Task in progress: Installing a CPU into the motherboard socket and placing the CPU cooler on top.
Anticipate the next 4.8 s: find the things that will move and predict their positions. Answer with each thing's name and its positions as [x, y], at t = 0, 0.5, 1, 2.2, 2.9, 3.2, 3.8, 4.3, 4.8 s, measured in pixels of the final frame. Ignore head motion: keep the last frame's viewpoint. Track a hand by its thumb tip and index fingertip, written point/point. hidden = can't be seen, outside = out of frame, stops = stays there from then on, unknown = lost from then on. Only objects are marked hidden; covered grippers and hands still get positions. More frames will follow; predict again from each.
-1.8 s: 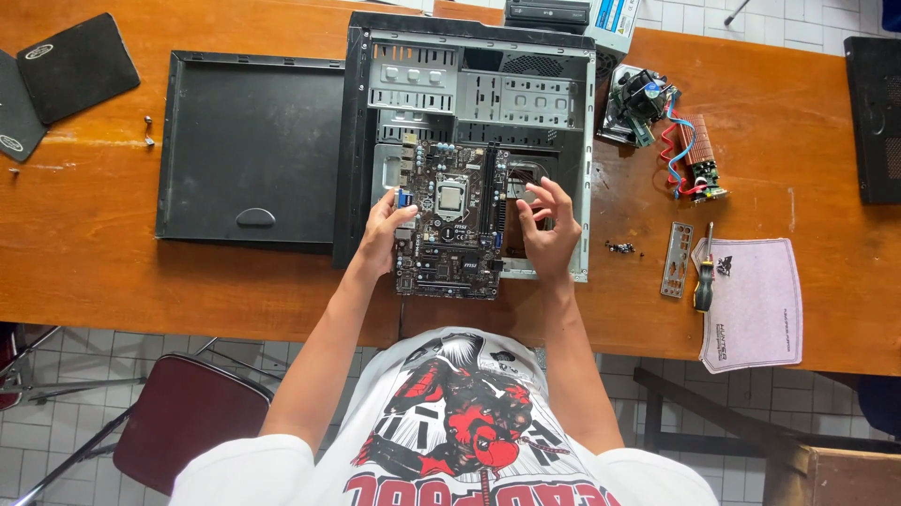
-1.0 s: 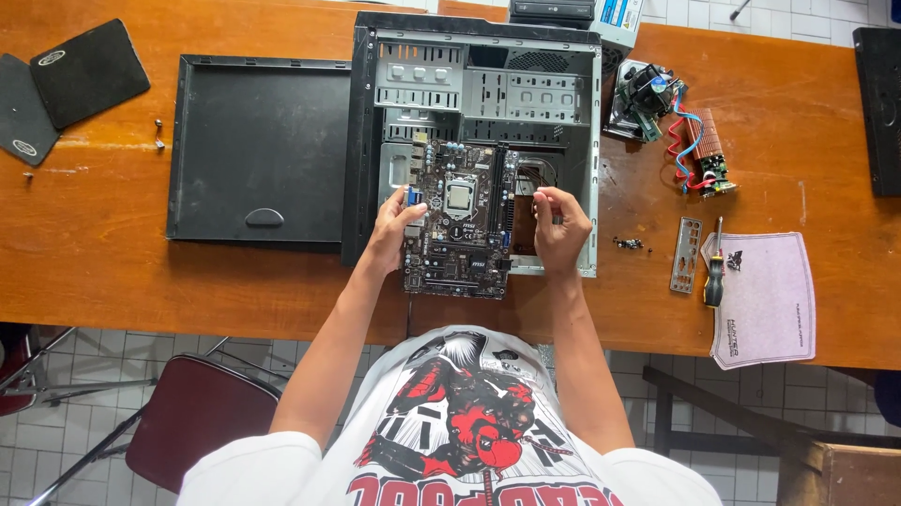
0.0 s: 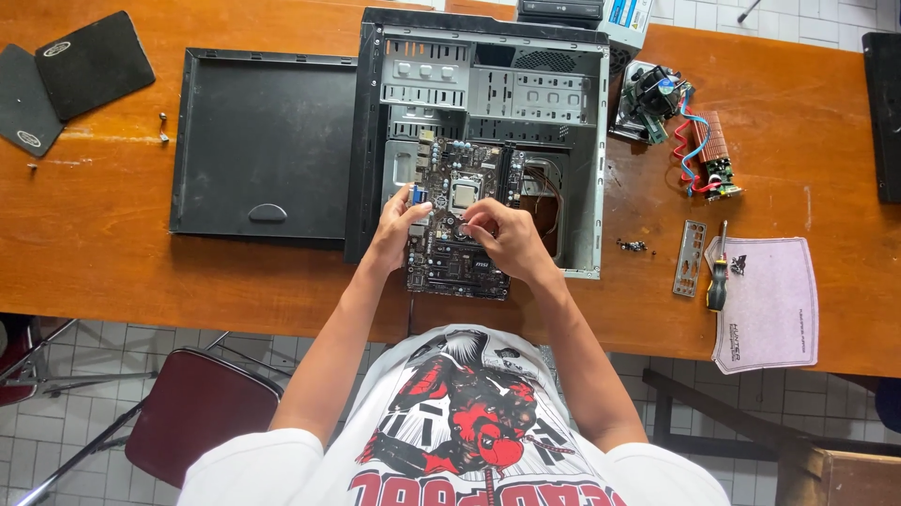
right hand: [469, 230]/[462, 219] [466, 230]/[460, 227] [464, 239]/[460, 231] [454, 232]/[463, 234] [455, 232]/[467, 230] [455, 233]/[466, 229] [452, 229]/[467, 230] [456, 234]/[462, 233] [453, 253]/[458, 236]

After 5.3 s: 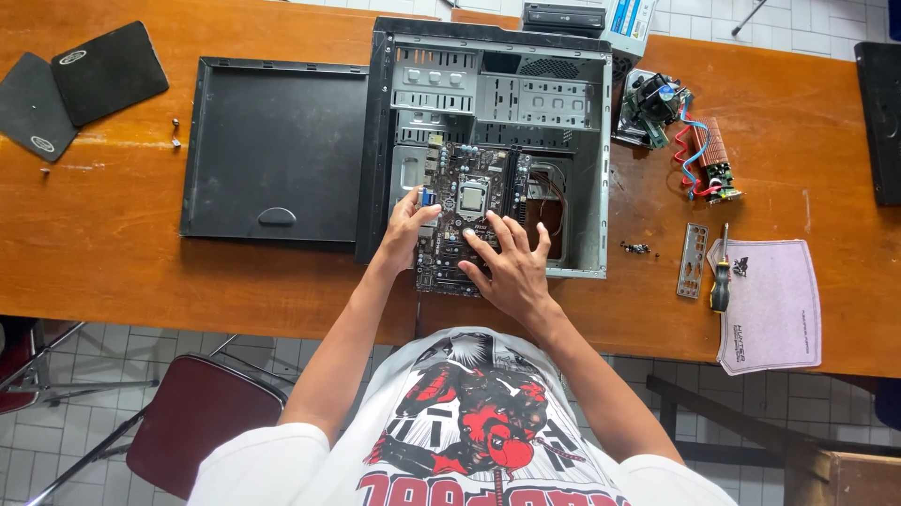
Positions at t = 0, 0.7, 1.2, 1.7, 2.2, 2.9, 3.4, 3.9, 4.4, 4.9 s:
black motherboard: [472, 221] [473, 222] [476, 212] [474, 212] [474, 214] [464, 208] [464, 211] [468, 210] [475, 207] [473, 202]
left hand: [449, 206]/[448, 183] [439, 205]/[439, 191] [435, 207]/[434, 187] [435, 207]/[432, 183] [437, 208]/[434, 185] [431, 200]/[431, 182] [430, 202]/[431, 184] [435, 200]/[433, 180] [449, 207]/[440, 176] [441, 205]/[431, 176]
right hand: [463, 260]/[467, 234] [493, 239]/[500, 215] [512, 224]/[530, 192] [517, 225]/[529, 197] [516, 224]/[527, 196] [453, 248]/[463, 234] [457, 243]/[460, 231] [464, 240]/[475, 233] [469, 226]/[478, 210] [470, 218]/[479, 204]

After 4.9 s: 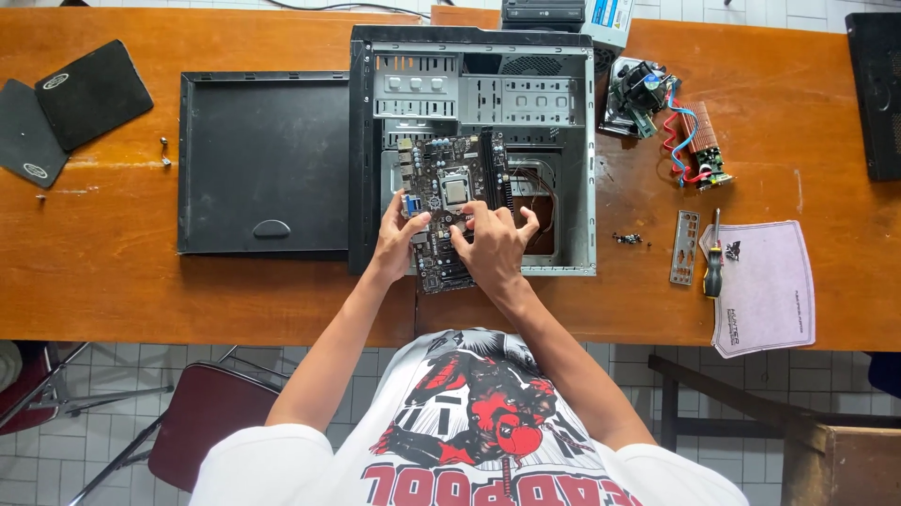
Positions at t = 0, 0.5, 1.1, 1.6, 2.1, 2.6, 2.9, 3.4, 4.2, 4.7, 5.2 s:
right hand: [458, 226]/[465, 213] [453, 226]/[464, 208] [449, 242]/[463, 223] [454, 252]/[461, 231] [458, 252]/[457, 231] [505, 210]/[510, 186] [506, 215]/[508, 193] [512, 214]/[517, 193] [513, 208]/[515, 187] [597, 146]/[595, 145] [641, 85]/[685, 61]

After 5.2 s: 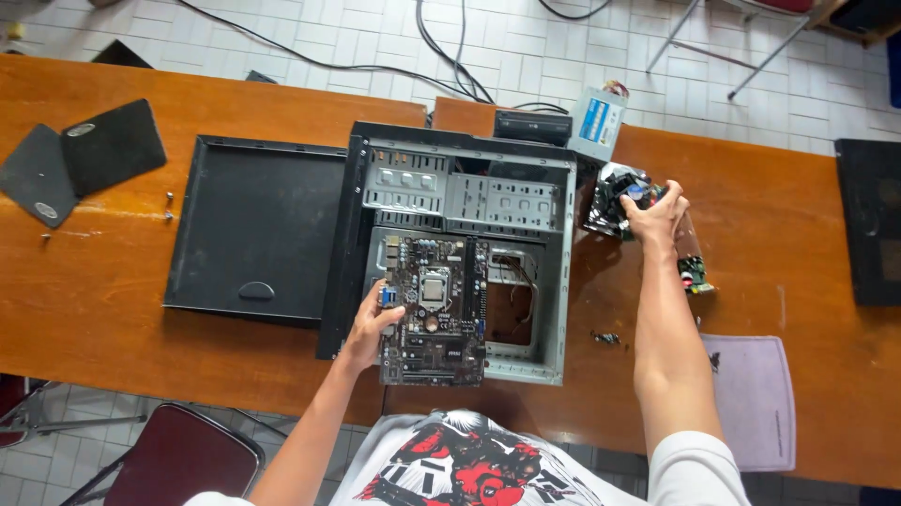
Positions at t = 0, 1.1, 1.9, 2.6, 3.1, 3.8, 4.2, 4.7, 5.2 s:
black motherboard: [435, 309] [434, 311] [426, 314] [444, 304] [450, 303] [454, 301] [454, 302] [454, 299] [450, 311]
CPU cooler fan with blue label: [635, 195] [650, 197] [623, 269] [540, 303] [535, 309] [536, 303] [553, 298] [513, 297] [450, 308]
silver coin cell battery: [431, 323] [430, 324] [423, 325] [442, 317] [447, 315] [453, 314] [451, 315] [452, 312] [448, 325]
left hand: [412, 314]/[407, 284] [405, 312]/[403, 282] [390, 311]/[389, 287] [401, 320]/[407, 295] [406, 323]/[420, 298] [409, 322]/[422, 299] [407, 324]/[418, 299] [407, 319]/[416, 292] [411, 326]/[420, 296]
right hand: [624, 199]/[668, 183] [620, 198]/[670, 189] [656, 286]/[627, 258] [570, 316]/[537, 292] [568, 323]/[531, 295] [570, 311]/[538, 287] [579, 313]/[578, 274] [502, 339]/[544, 257] [448, 344]/[439, 277]

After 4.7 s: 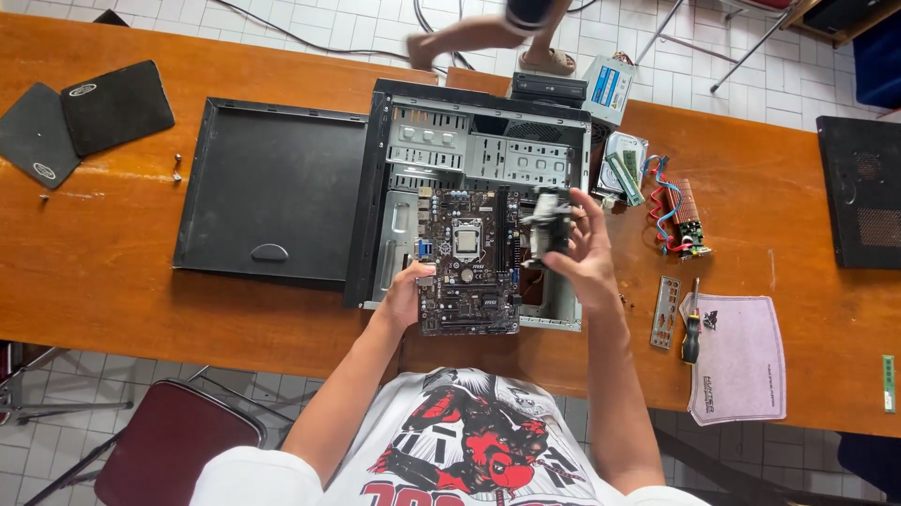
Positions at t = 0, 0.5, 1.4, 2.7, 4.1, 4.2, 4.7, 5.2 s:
black motherboard: [469, 261] [470, 266] [471, 266] [472, 280] [483, 272] [483, 273] [479, 277] [475, 276]
CPU cooler fan with blue label: [549, 229] [484, 246] [480, 242] [482, 243] [481, 260] [480, 262] [475, 265] [473, 267]
left hand: [423, 280]/[430, 256] [433, 280]/[440, 252] [429, 275]/[436, 251] [431, 247]/[453, 262] [446, 267]/[440, 237] [443, 264]/[438, 238] [439, 260]/[438, 242] [450, 283]/[432, 247]
right hand: [539, 268]/[576, 194] [480, 283]/[474, 214] [479, 279]/[470, 206] [478, 279]/[469, 203] [524, 275]/[532, 251] [523, 275]/[531, 253] [518, 276]/[526, 255] [505, 272]/[516, 242]

